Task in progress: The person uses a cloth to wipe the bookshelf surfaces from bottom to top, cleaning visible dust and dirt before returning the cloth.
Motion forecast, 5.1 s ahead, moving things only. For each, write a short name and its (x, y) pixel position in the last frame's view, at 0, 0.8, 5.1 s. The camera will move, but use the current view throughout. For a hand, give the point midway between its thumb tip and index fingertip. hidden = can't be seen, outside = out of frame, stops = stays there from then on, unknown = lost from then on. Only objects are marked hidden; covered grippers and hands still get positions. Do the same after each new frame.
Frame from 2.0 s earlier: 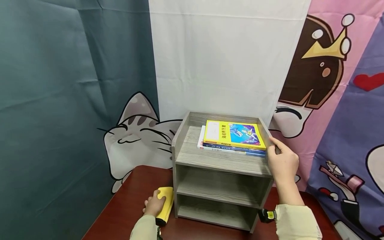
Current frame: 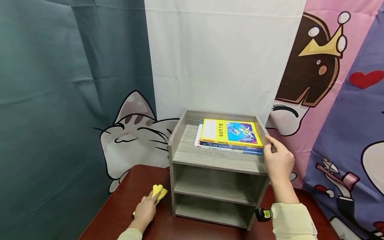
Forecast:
yellow cleaning cloth: (155, 197) (160, 220) (233, 210)
left hand: (157, 200) (161, 220) (235, 221)

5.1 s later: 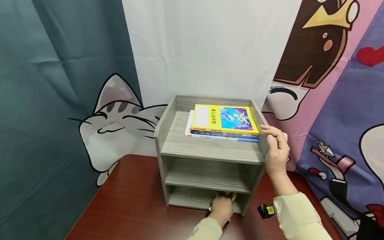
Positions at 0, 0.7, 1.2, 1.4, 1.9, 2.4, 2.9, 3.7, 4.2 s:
yellow cleaning cloth: (227, 199) (233, 202) (235, 203) (237, 203) (242, 212) (244, 211) (245, 212) (243, 210) (239, 206)
left hand: (229, 210) (235, 211) (236, 214) (237, 209) (240, 202) (243, 196) (246, 200) (243, 201) (240, 202)

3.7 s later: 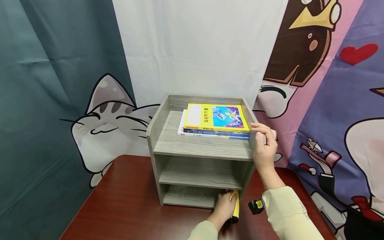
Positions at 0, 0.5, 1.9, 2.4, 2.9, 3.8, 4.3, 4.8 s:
yellow cleaning cloth: (236, 206) (232, 203) hidden (161, 201) (168, 203) (167, 201) (165, 201) (163, 202)
right hand: (257, 131) (257, 131) (257, 131) (258, 130) (229, 174) (170, 193) (163, 201) (160, 198)

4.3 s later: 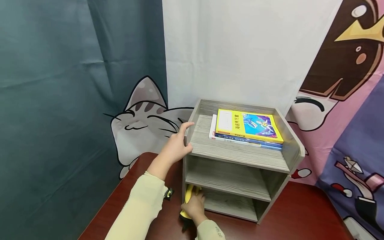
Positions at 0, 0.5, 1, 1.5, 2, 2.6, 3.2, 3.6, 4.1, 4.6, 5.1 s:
yellow cleaning cloth: (188, 201) (186, 202) (184, 197) (184, 198) (187, 199) (192, 196) (222, 202) (244, 206) (254, 219) (268, 183) (270, 182)
right hand: (187, 201) (184, 197) (186, 191) (183, 194) (185, 198) (194, 204) (225, 206) (244, 214) (256, 221) (271, 188) (272, 187)

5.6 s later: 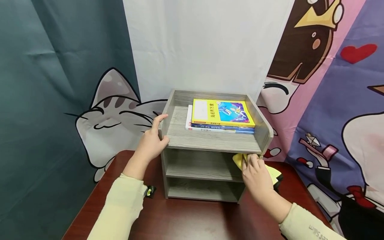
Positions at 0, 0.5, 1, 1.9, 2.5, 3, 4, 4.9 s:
yellow cleaning cloth: (250, 165) (243, 167) (240, 168) (221, 165) (206, 164) (191, 163) (175, 162) (167, 162)
right hand: (247, 166) (243, 176) (238, 173) (218, 173) (203, 171) (188, 169) (169, 168) (167, 153)

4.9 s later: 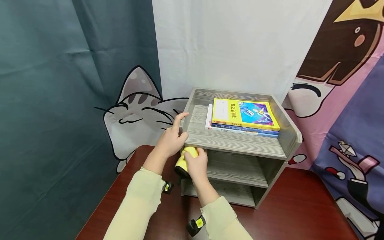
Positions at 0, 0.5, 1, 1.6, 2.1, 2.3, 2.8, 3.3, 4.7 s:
yellow cleaning cloth: (185, 161) (186, 161) (185, 158) (190, 160) (201, 162) (207, 163) (225, 165) (243, 167) (277, 124)
right hand: (186, 152) (182, 160) (181, 160) (188, 169) (201, 170) (207, 170) (226, 173) (245, 176) (280, 133)

